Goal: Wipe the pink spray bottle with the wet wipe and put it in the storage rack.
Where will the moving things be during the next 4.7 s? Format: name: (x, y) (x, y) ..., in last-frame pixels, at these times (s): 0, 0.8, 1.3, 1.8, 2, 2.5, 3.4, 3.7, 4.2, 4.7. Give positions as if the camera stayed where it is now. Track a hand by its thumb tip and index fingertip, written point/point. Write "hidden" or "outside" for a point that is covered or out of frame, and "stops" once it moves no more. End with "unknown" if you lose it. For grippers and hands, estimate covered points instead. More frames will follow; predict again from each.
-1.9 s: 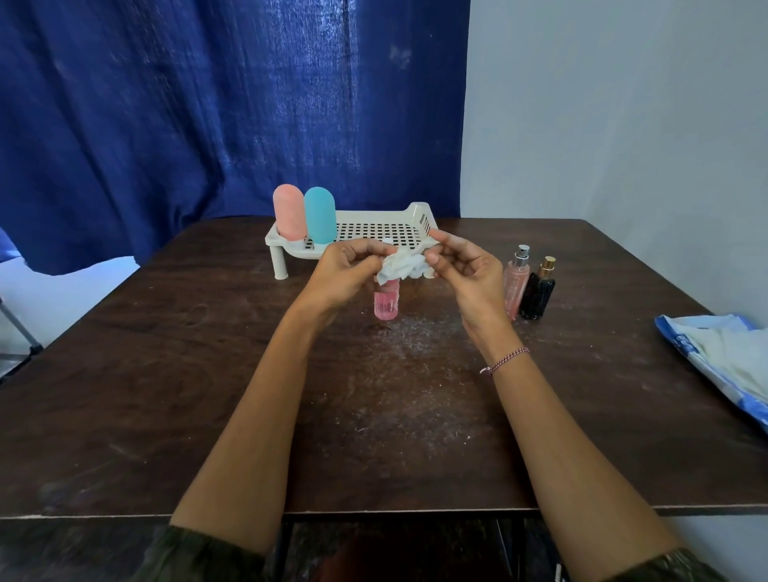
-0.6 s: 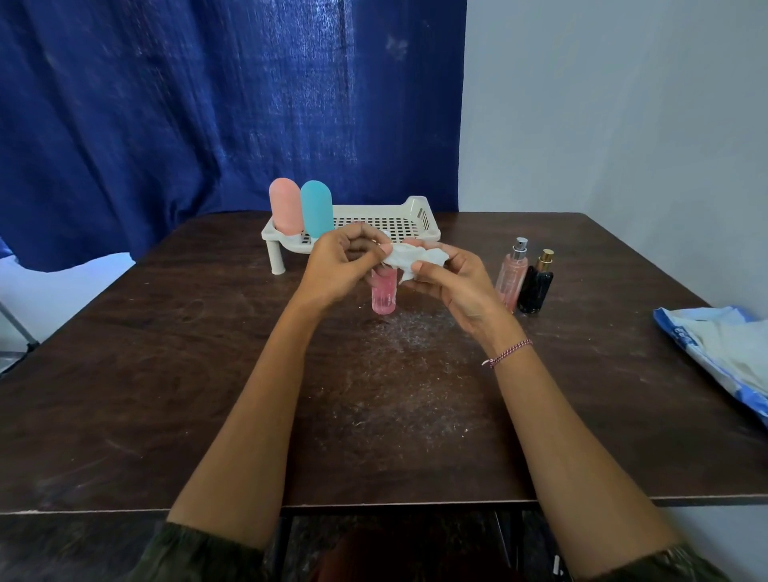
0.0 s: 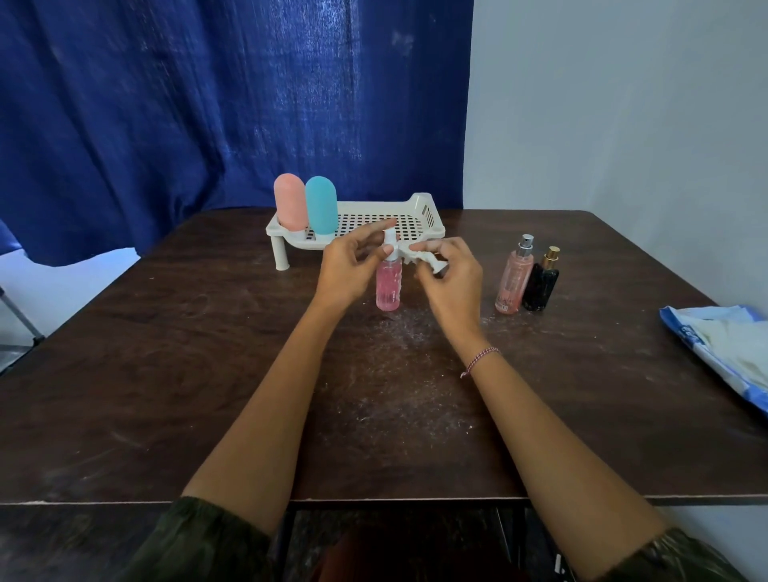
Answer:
white wet wipe: (421, 257) (402, 262) (403, 266) (384, 266) (391, 264) (394, 267) (390, 271) (395, 285) (394, 288) (388, 279)
pink spray bottle with white nozzle: (389, 276) (390, 278) (386, 279) (380, 278) (380, 281) (376, 284) (376, 284) (371, 283) (371, 284) (373, 278)
left hand: (388, 246)/(387, 216) (389, 243)/(383, 225) (384, 243)/(377, 225) (372, 241)/(367, 220) (372, 242)/(376, 219) (382, 237)/(379, 225) (370, 240)/(383, 231) (365, 240)/(381, 227) (365, 242)/(376, 230) (370, 236)/(357, 227)
right hand: (414, 260)/(413, 246) (400, 271)/(400, 255) (407, 271)/(403, 255) (392, 279)/(386, 265) (396, 277)/(390, 253) (397, 273)/(391, 254) (391, 274)/(385, 260) (387, 276)/(384, 259) (387, 275)/(390, 257) (383, 280)/(384, 266)

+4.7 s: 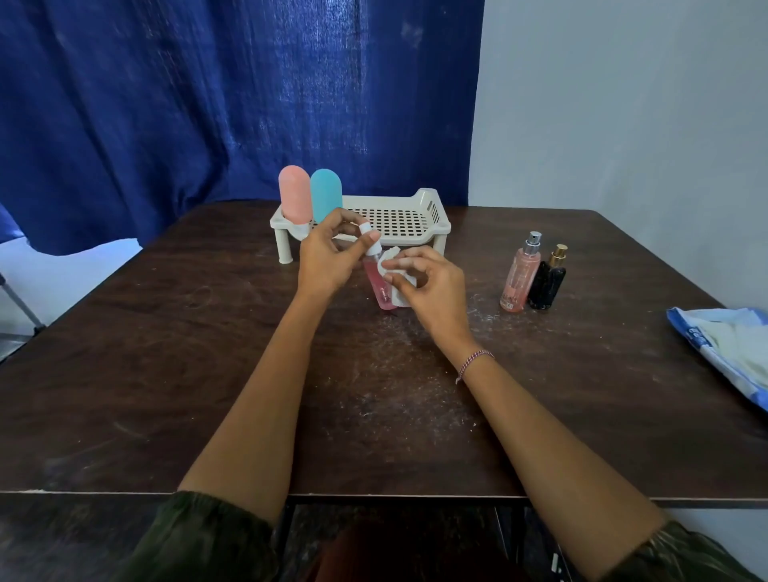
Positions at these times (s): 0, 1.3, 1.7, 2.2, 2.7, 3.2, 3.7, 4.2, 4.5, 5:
white wet wipe: (394, 274) (392, 276) (395, 272) (398, 274) (402, 277) (391, 289) (388, 276) (391, 282) (402, 296) (385, 307)
left hand: (375, 230)/(363, 221) (376, 249)/(370, 215) (377, 250)/(369, 217) (382, 248)/(374, 214) (379, 247)/(377, 213) (380, 248)/(376, 213) (382, 248)/(379, 213) (377, 248)/(375, 211) (369, 250)/(375, 225) (383, 253)/(378, 235)
right hand: (388, 275)/(389, 260) (392, 279)/(391, 260) (397, 278)/(394, 256) (402, 275)/(400, 257) (402, 274)/(401, 257) (388, 289)/(387, 270) (394, 280)/(389, 262) (394, 286)/(388, 271) (400, 296)/(394, 278) (383, 308)/(375, 293)

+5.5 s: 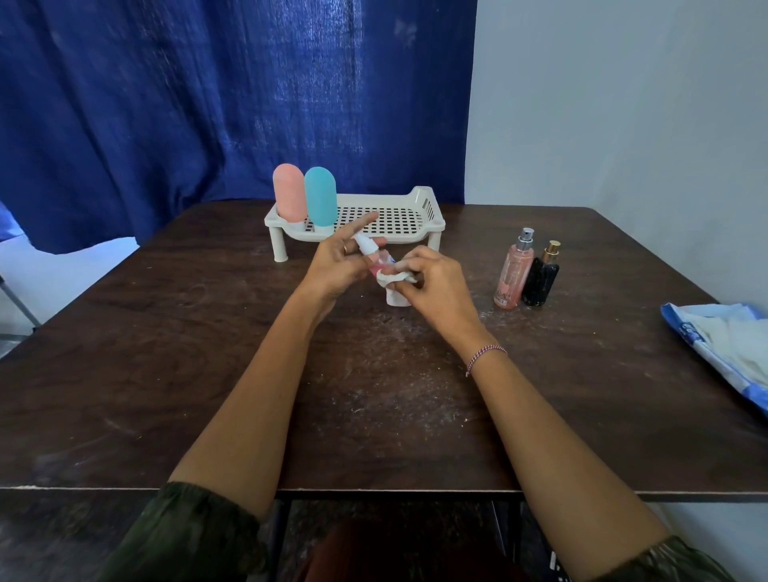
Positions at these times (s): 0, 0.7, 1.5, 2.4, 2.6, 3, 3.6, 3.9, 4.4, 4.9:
white wet wipe: (395, 283) (402, 266) (402, 299) (391, 295) (399, 305) (382, 308) (412, 292) (403, 278) (399, 271) (398, 306)
left hand: (386, 256)/(378, 214) (381, 241)/(373, 236) (373, 241)/(376, 228) (374, 237)/(375, 231) (368, 236)/(363, 233) (362, 238)/(355, 237) (362, 246)/(362, 236) (376, 246)/(372, 226) (380, 246)/(382, 211) (380, 243)/(373, 213)
right hand: (392, 282)/(389, 264) (400, 263)/(406, 244) (397, 294)/(397, 278) (385, 295)/(383, 278) (391, 304)/(388, 287) (384, 309)/(374, 294) (407, 292)/(402, 276) (403, 278)/(397, 263) (399, 274)/(395, 258) (395, 307)/(388, 289)

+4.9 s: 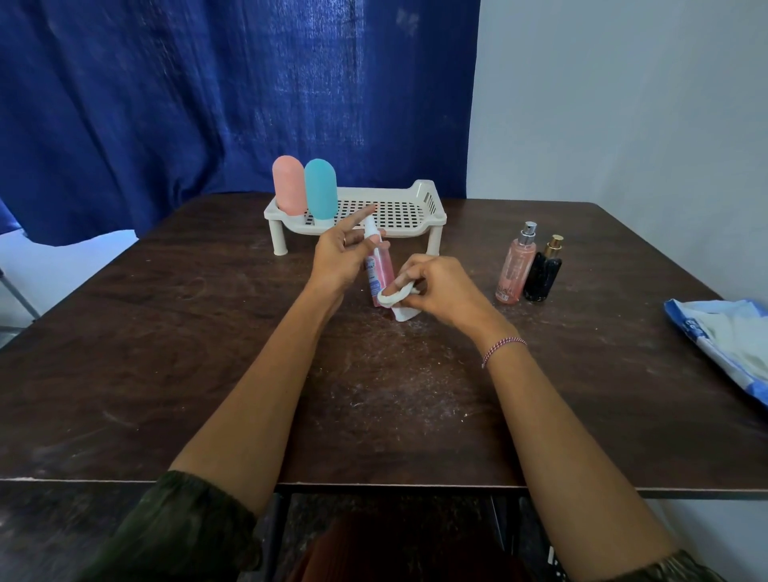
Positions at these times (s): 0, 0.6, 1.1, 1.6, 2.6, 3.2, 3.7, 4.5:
white wet wipe: (398, 300) (405, 256) (398, 266) (381, 257) (398, 250) (402, 253) (381, 262) (391, 271)
pink spray bottle with white nozzle: (379, 264) (387, 274) (381, 271) (356, 251) (359, 244) (359, 247) (353, 245) (358, 252)
left hand: (380, 237)/(373, 206) (387, 244)/(395, 213) (371, 242)/(375, 218) (336, 231)/(324, 220) (344, 230)/(343, 230) (342, 227)/(326, 226) (339, 229)/(329, 226) (351, 216)/(361, 213)
right hand: (395, 302)/(389, 283) (407, 258)/(403, 237) (395, 273)/(389, 254) (382, 270)/(377, 243) (392, 255)/(394, 233) (395, 254)/(398, 235) (379, 269)/(374, 247) (379, 267)/(377, 252)

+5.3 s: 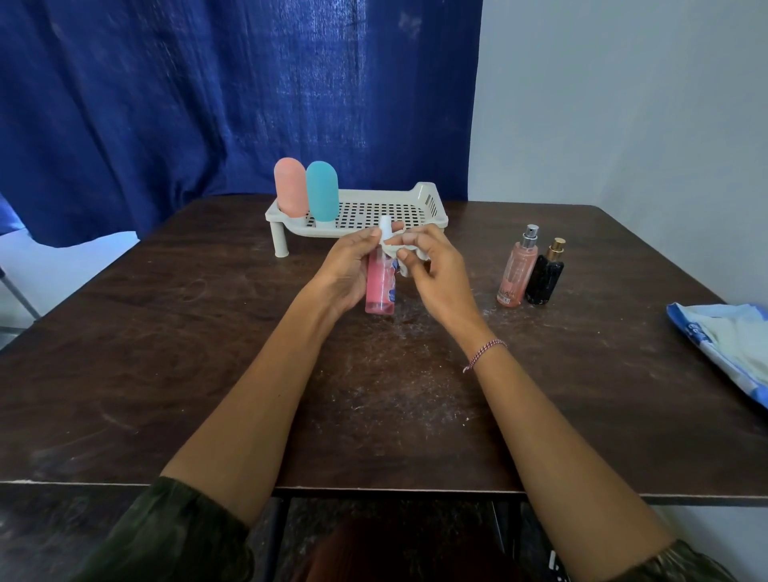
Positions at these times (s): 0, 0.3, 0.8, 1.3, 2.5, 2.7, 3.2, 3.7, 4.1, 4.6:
white wet wipe: (400, 250) (407, 257) (385, 269) (391, 301) stops
pink spray bottle with white nozzle: (382, 272) (379, 269) (367, 259) (351, 253) (365, 230) (372, 217) (363, 183) (357, 197) stops
left hand: (380, 236)/(399, 229) (376, 233)/(399, 226) (357, 223)/(375, 215) (336, 218)/(339, 212) (359, 197)/(350, 189) (364, 191)/(356, 183) (349, 206)/(350, 192) (354, 221)/(348, 206) (351, 222)/(345, 207) (344, 211)/(341, 200)
right hand: (400, 252)/(394, 241) (404, 253)/(398, 243) (376, 271)/(371, 250) (383, 303)/(373, 285) (353, 251)/(380, 230) (360, 226)/(385, 217) (359, 193)/(372, 180) (359, 206)/(364, 192) (358, 210)/(359, 194) (360, 212)/(373, 190)

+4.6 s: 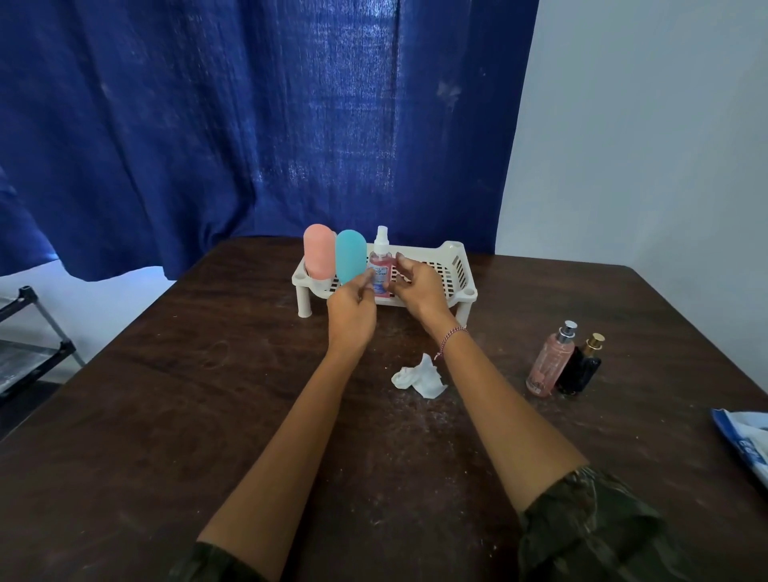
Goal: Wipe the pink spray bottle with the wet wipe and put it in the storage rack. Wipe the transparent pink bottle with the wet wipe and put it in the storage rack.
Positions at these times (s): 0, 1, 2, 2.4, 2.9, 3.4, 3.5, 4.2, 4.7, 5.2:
white wet wipe: (420, 378) (420, 378) (420, 378) (420, 378) (419, 379) (486, 338) (495, 330) (467, 333) (472, 340) (473, 347)
transparent pink bottle with silver top: (551, 360) (551, 360) (492, 341) (454, 334) (451, 328) (448, 342) (449, 343) (452, 352) stops
left hand: (371, 283)/(368, 269) (530, 312)/(529, 284) (498, 318)/(498, 296) (458, 309)/(457, 289) (453, 317)/(454, 295) (458, 313)/(455, 301) (459, 313)/(456, 302) (459, 312)/(458, 305) (461, 313)/(456, 304) (470, 315)/(460, 306)
right hand: (386, 281)/(400, 255) (566, 288)/(557, 285) (514, 312)/(507, 292) (455, 343)/(455, 333) (421, 381)/(426, 355) (500, 332)/(494, 321) (513, 327)/(505, 317) (462, 335)/(474, 322) (469, 335)/(474, 320) (469, 340)/(472, 328)

